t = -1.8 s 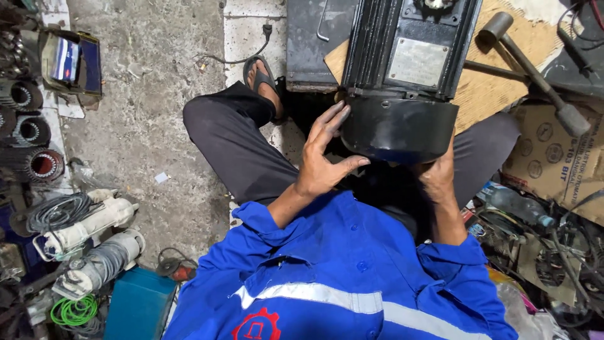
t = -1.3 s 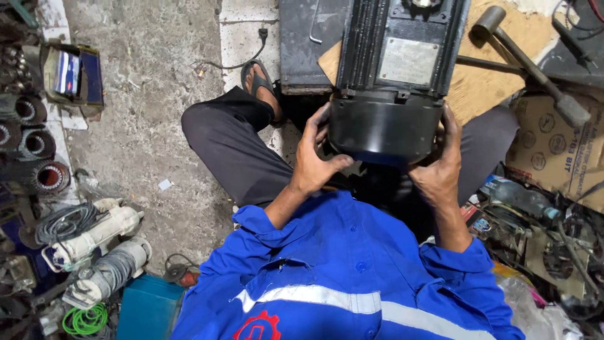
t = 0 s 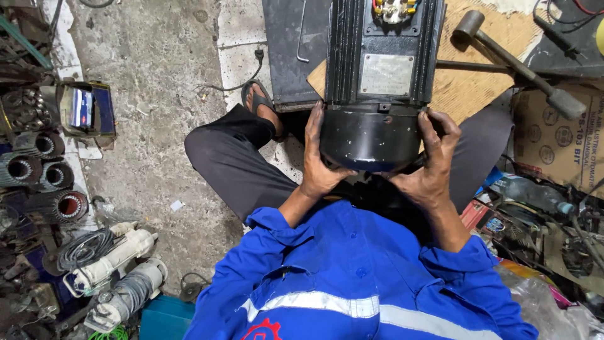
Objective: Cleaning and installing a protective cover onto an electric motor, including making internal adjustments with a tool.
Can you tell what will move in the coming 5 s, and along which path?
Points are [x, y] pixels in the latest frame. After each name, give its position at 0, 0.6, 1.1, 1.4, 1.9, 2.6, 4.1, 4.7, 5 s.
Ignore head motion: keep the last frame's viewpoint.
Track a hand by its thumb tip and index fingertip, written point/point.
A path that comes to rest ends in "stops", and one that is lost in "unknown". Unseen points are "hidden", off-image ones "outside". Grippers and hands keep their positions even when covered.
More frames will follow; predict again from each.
black motor fan cover: [370, 140] [372, 135] [372, 131] [373, 132] [372, 134] [371, 131] [360, 132] [349, 124] [350, 126]
left hand: [363, 178]/[321, 111] [366, 175]/[319, 108] [365, 170]/[321, 103] [364, 171]/[321, 104] [362, 170]/[319, 105] [361, 168]/[319, 104] [270, 32]/[267, 21] outside outside
right hand: [369, 171]/[419, 114] [373, 167]/[429, 104] [369, 164]/[427, 103] [371, 161]/[426, 105] [376, 153]/[429, 103] [381, 151]/[429, 101] [375, 158]/[425, 101] [373, 151]/[410, 95] [374, 155]/[410, 98]

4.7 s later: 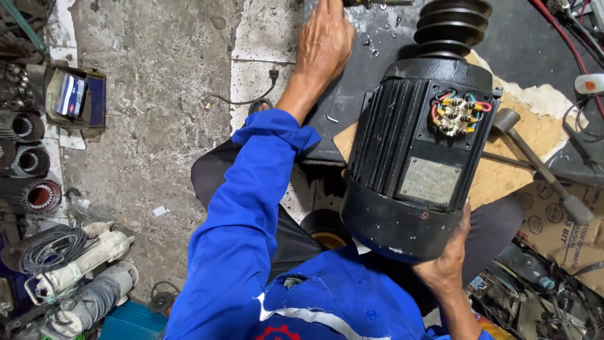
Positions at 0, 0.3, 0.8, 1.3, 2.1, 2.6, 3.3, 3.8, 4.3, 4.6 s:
black motor fan cover: [398, 225] [397, 226] [398, 223] [404, 227] [416, 232] [418, 227] stops
small metal screw: hidden hidden hidden hidden hidden hidden hidden [464, 289] [437, 281] [436, 280]
left hand: [344, 17]/outside [380, 21]/[384, 12] [389, 25]/[388, 31] [390, 45]/[400, 39] [416, 294]/[420, 292] [430, 279]/[436, 280] [429, 270]/[435, 255] [427, 264]/[425, 257] [432, 274]/[424, 262] [432, 274]/[425, 264]
right hand: [407, 237]/[463, 203] [406, 240]/[461, 204] [405, 233]/[466, 197] [400, 239]/[477, 201] [417, 244]/[486, 226] [423, 291]/[491, 252] [482, 286]/[469, 275] [477, 296]/[471, 289] [441, 294]/[451, 297] [435, 294]/[444, 299]

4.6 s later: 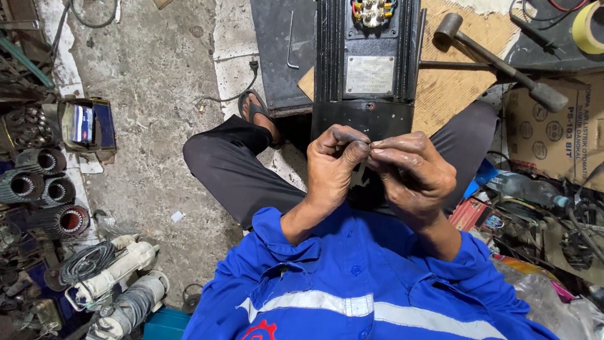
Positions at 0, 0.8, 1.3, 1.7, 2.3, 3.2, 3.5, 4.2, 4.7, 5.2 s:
black motor fan cover: [363, 124] [363, 124] [363, 124] [363, 124] [369, 138] [370, 142] [372, 145] [374, 147] stops
small metal screw: [370, 146] [377, 150] [375, 147] [391, 123] [397, 115] [373, 111] [373, 115] [375, 113] [370, 117] [368, 119]
left hand: [368, 144]/[366, 143] [373, 152]/[375, 149] [368, 154]/[376, 152] [379, 161]/[375, 130] [386, 166]/[367, 101] [386, 169]/[370, 108] [384, 172]/[368, 113] [383, 169]/[367, 115] [381, 171]/[360, 115] [383, 176]/[362, 117]
right hand: [367, 154]/[374, 154] [378, 153]/[382, 157] [371, 152]/[377, 150] [396, 121]/[398, 124] [401, 115]/[406, 112] [386, 120]/[379, 111] [397, 138]/[375, 112] [385, 121]/[381, 107] [382, 126]/[375, 112] [382, 132]/[372, 116]

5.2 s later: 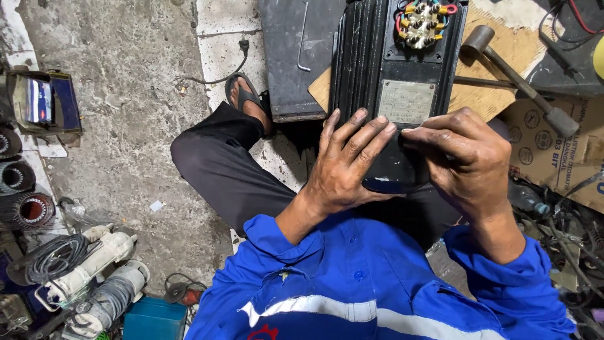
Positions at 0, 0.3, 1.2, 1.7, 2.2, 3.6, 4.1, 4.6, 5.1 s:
black motor fan cover: [393, 162] [392, 162] [381, 150] stops
left hand: [404, 191]/[391, 130] [404, 191]/[391, 132] [370, 196]/[377, 116] outside outside outside outside [384, 129]/[388, 134] [379, 129]/[382, 130]
right hand: [413, 149]/[407, 133] [414, 151]/[405, 133] [411, 141]/[397, 112] [411, 149]/[401, 126] [413, 149]/[404, 134] [396, 135]/[385, 109] [407, 138]/[398, 116] [422, 129]/[412, 117] [404, 125]/[402, 122]

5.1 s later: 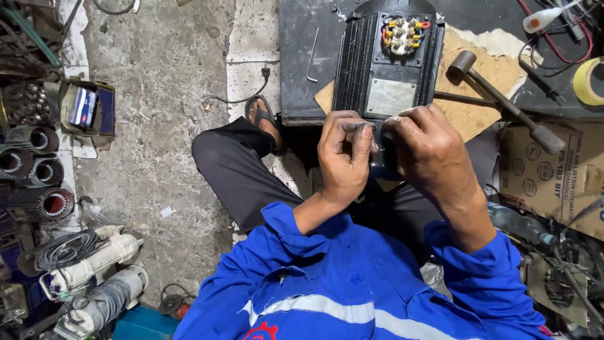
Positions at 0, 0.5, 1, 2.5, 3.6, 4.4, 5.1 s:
small metal screw: hidden hidden [384, 126] [398, 128] stops
left hand: [365, 125]/[370, 129] [365, 121]/[372, 130] [380, 122]/[380, 129] [392, 132]/[396, 126] [393, 135]/[397, 126] stops
right hand: [390, 127]/[388, 124] [387, 126]/[390, 124] [385, 132]/[389, 124] [396, 136]/[403, 133] stops

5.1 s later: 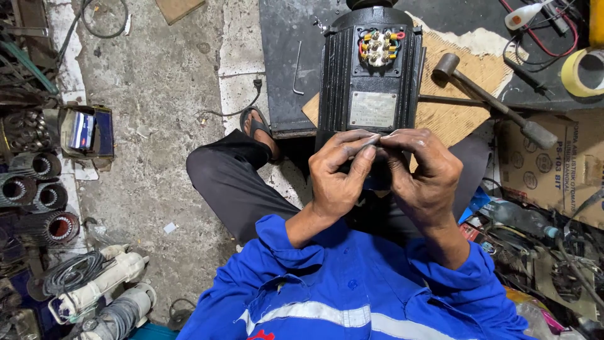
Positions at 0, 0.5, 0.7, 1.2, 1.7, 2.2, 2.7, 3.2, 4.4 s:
black motor fan cover: [376, 168] [376, 168] [376, 168] [376, 168] [365, 157] [366, 154] [360, 159] [360, 162] [354, 165]
small metal screw: [379, 139] [368, 144] [366, 145] [384, 139] [401, 140] [386, 135] [368, 136] hidden hidden
small metal washer: [376, 140] [366, 145] [364, 146] [384, 140] hidden hidden hidden hidden hidden
left hand: [373, 149]/[376, 139] [369, 150]/[365, 149] [366, 152]/[362, 152] [367, 193]/[350, 173] [364, 189]/[357, 155] [364, 188]/[363, 141] [363, 188]/[362, 142] [370, 188]/[363, 140] [369, 189]/[361, 143]
right hand: [379, 142]/[383, 142] [374, 149]/[371, 148] [370, 151]/[369, 150] [385, 139]/[390, 140] [403, 143]/[412, 134] [394, 150]/[389, 133] [377, 145]/[371, 134] [379, 140]/[372, 139] [379, 136]/[372, 136]

